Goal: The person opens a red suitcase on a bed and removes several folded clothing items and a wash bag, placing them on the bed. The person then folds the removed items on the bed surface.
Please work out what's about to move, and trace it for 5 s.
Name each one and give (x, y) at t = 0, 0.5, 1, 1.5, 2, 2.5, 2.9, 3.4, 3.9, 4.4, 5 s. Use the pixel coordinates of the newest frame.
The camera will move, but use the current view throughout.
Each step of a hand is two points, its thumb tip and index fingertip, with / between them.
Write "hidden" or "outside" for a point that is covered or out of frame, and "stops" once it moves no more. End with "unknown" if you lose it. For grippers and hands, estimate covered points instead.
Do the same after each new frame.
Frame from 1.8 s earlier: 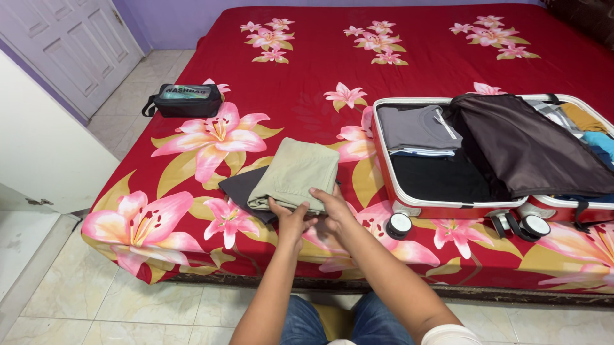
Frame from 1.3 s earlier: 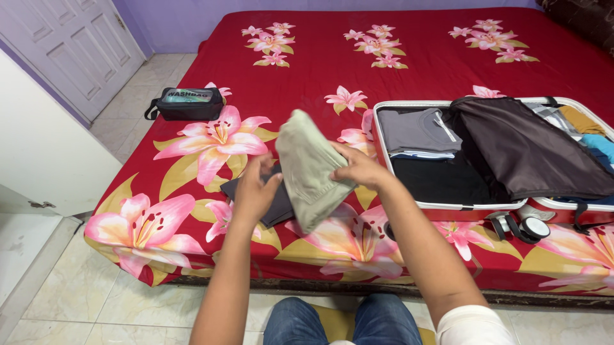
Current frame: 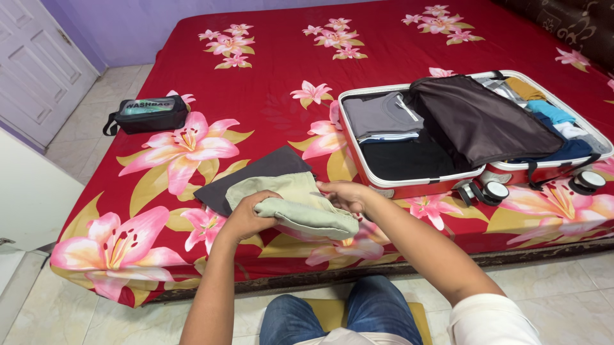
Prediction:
folded pale green pants: (293, 206) (293, 207) (293, 189) (263, 174) (260, 181) (248, 134) (238, 145) (249, 156) (257, 165) (254, 154) (256, 180)
left hand: (278, 222)/(280, 203) (274, 220)/(277, 198) (271, 190)/(265, 173) (230, 152)/(232, 148) (225, 167)/(207, 166) (212, 139)/(196, 112) (225, 153)/(218, 145) (219, 150)/(213, 128) (205, 162)/(219, 143) (201, 149)/(215, 130) (219, 179)/(194, 173)
right hand: (318, 184)/(319, 195) (312, 198)/(295, 188) (343, 209)/(322, 171) (297, 150)/(295, 145) (282, 149)/(283, 151) (278, 135)/(279, 108) (257, 171)/(241, 142) (277, 139)/(278, 114) (292, 130)/(285, 136) (306, 129)/(288, 137) (296, 162)/(300, 154)

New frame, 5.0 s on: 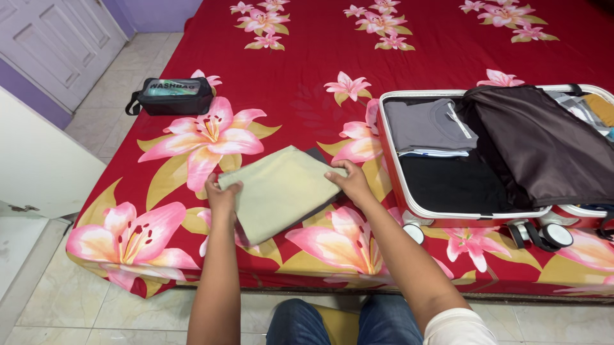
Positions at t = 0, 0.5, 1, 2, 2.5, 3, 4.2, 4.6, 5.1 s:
folded pale green pants: (280, 190) (283, 190) (283, 190) (261, 131) (264, 136) (215, 125) (227, 140) stops
folded dark grey garment: (315, 158) (315, 158) (299, 217) (276, 159) (277, 165) (211, 135) (234, 159) stops
left hand: (241, 184)/(214, 174) (241, 185)/(217, 181) (260, 208)/(225, 212) (229, 143)/(228, 142) (232, 141)/(221, 140) (188, 142)/(172, 132) (346, 186)/(346, 175) (426, 161)/(421, 154) (427, 172)/(408, 163)
right hand: (326, 175)/(332, 165) (330, 168)/(336, 170) (332, 175)/(338, 180) (305, 132)/(313, 139) (309, 140)/(311, 140) (265, 127)/(267, 124) (351, 186)/(347, 182) (484, 173)/(488, 168) (498, 174)/(500, 176)

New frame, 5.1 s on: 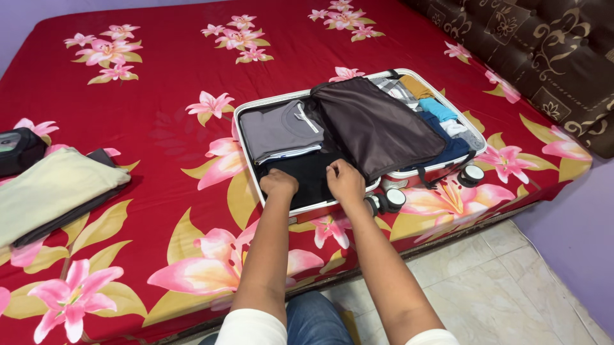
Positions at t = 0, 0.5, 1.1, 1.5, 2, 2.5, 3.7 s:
folded black garment: (307, 179) (306, 182) (294, 168) (219, 170) (137, 254) (147, 255) (38, 186)
left hand: (287, 179)/(271, 175) (295, 171)/(274, 170) (291, 156)/(261, 136) (188, 164)/(161, 150) (99, 274)/(76, 262) (106, 286)/(110, 288) outside
right hand: (329, 168)/(333, 169) (330, 170)/(333, 170) (316, 178)/(327, 162) (260, 200)/(257, 165) (193, 259)/(172, 237) (201, 230)/(207, 225) (96, 176)/(109, 168)

